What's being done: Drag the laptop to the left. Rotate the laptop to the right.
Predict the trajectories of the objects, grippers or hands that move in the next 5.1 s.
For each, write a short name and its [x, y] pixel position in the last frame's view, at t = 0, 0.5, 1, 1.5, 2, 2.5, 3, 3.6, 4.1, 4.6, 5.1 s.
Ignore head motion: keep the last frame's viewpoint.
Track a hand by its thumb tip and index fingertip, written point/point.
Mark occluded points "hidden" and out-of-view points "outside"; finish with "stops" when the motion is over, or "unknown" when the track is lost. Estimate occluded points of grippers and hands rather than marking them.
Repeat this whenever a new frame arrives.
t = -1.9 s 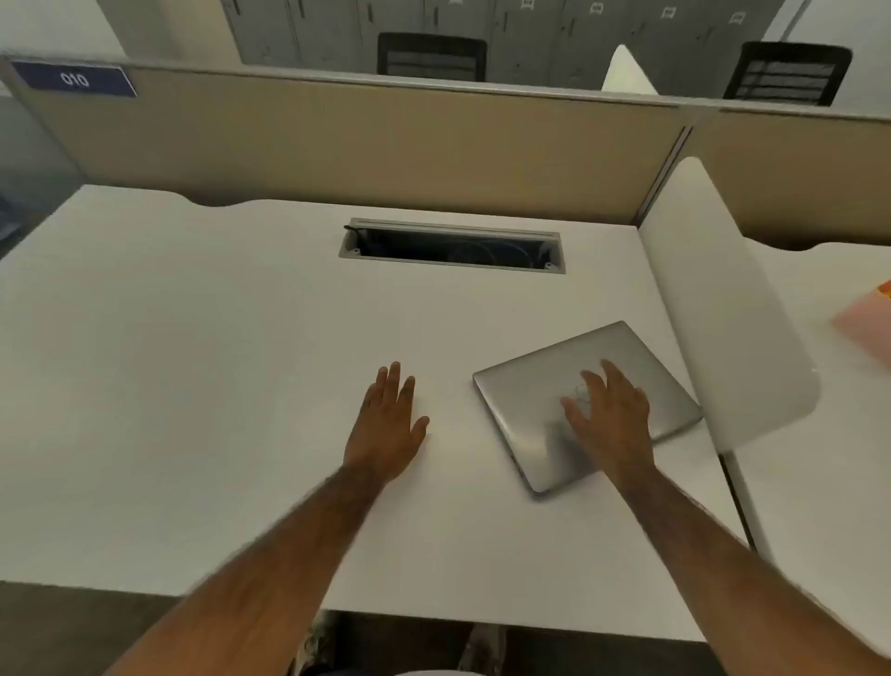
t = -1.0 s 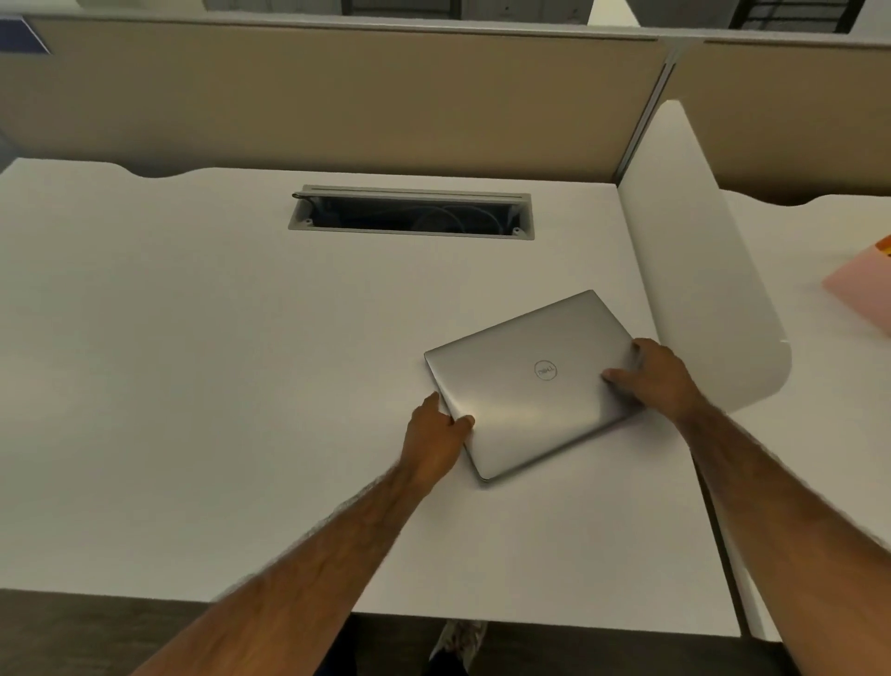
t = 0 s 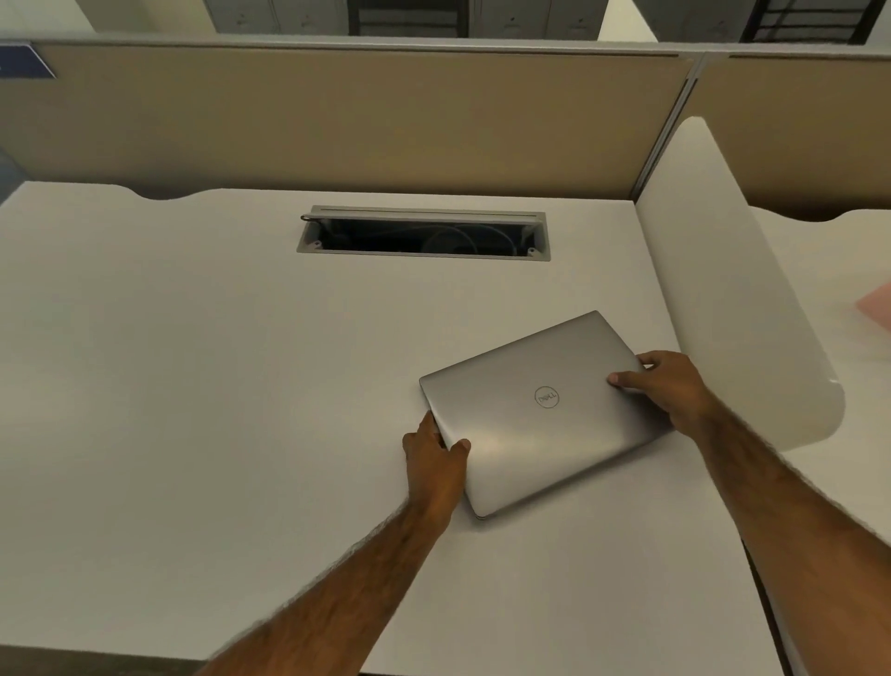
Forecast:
closed silver Dell laptop: [546, 400] [445, 360] [345, 344] [314, 352] [316, 357] [316, 358] [316, 358] [306, 358] stops
left hand: [466, 447]/[457, 418] [366, 394]/[344, 368] [260, 367]/[244, 346] [218, 373]/[217, 355] [220, 363]/[221, 349] [220, 366]/[222, 364] [231, 357]/[226, 356] [211, 380]/[209, 368] [212, 417]/[223, 399] [222, 427]/[231, 413] [231, 427]/[233, 426]
right hand: [607, 382]/[625, 369] [509, 341]/[530, 331] [409, 329]/[434, 323] [376, 340]/[405, 337] [376, 351]/[405, 352] [376, 355]/[411, 352] [377, 360]/[402, 361] [365, 341]/[385, 341] [341, 314]/[381, 306] [326, 309]/[364, 295] [318, 303]/[350, 287]

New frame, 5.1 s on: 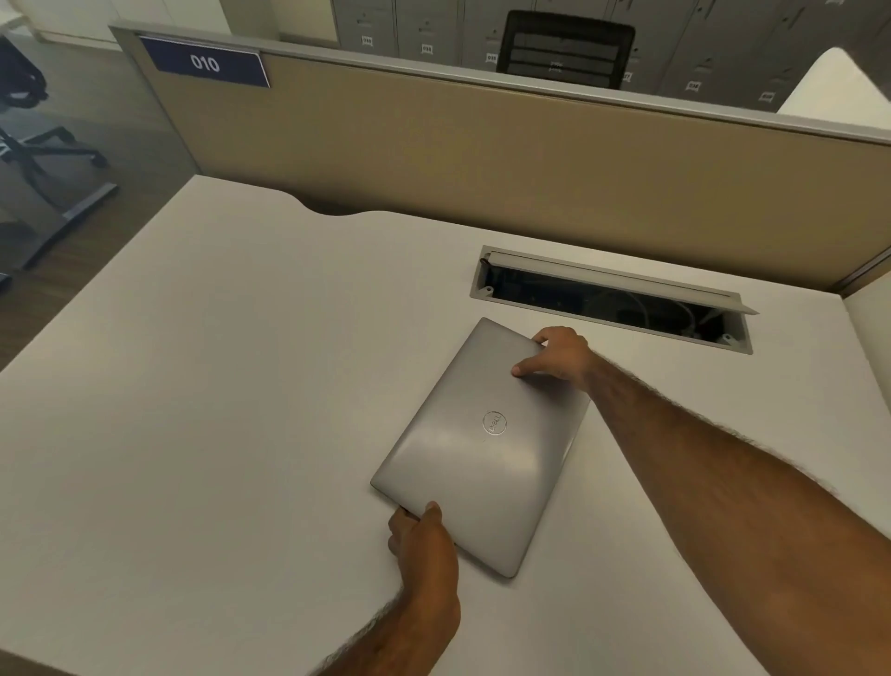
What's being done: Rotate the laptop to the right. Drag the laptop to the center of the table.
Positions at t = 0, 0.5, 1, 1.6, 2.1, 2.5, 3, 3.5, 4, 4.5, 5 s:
closed silver Dell laptop: [493, 428] [497, 430] [497, 429] [497, 429] [500, 434] [515, 431] [519, 432] [510, 437] [512, 440] stops
left hand: [431, 507]/[418, 497] [451, 528]/[436, 512] [423, 450]/[412, 421] [452, 391]/[448, 399] [459, 405]/[447, 386] [469, 411]/[446, 388] [482, 448]/[450, 437] [491, 482]/[463, 486] [506, 481]/[472, 487] [509, 487]/[482, 488] [509, 494]/[489, 493]
right hand: [509, 369]/[534, 351] [506, 366]/[529, 345] [567, 434]/[589, 420] [542, 449]/[561, 460] [536, 440]/[557, 447] [552, 418]/[568, 426] [540, 391]/[554, 396] [510, 383]/[520, 379] [506, 388]/[516, 372] stops

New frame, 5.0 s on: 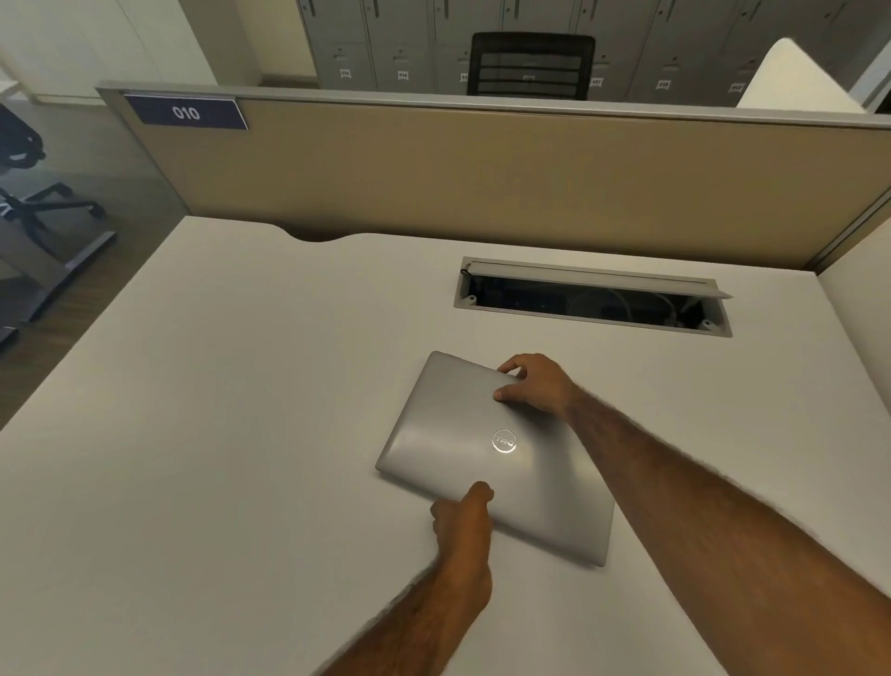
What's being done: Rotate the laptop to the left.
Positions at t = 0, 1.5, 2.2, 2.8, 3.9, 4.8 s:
closed silver Dell laptop: [504, 445] [516, 440] [533, 432] stops
left hand: [499, 492]/[483, 494] [424, 403]/[427, 410] [442, 407]/[436, 407] [448, 405]/[435, 403] [448, 429]/[437, 419] [446, 483]/[421, 435]
right hand: [493, 396]/[500, 377] [586, 460]/[623, 461] [601, 433]/[634, 432] [604, 438]/[630, 434] [603, 437]/[623, 438] [615, 514]/[641, 477]

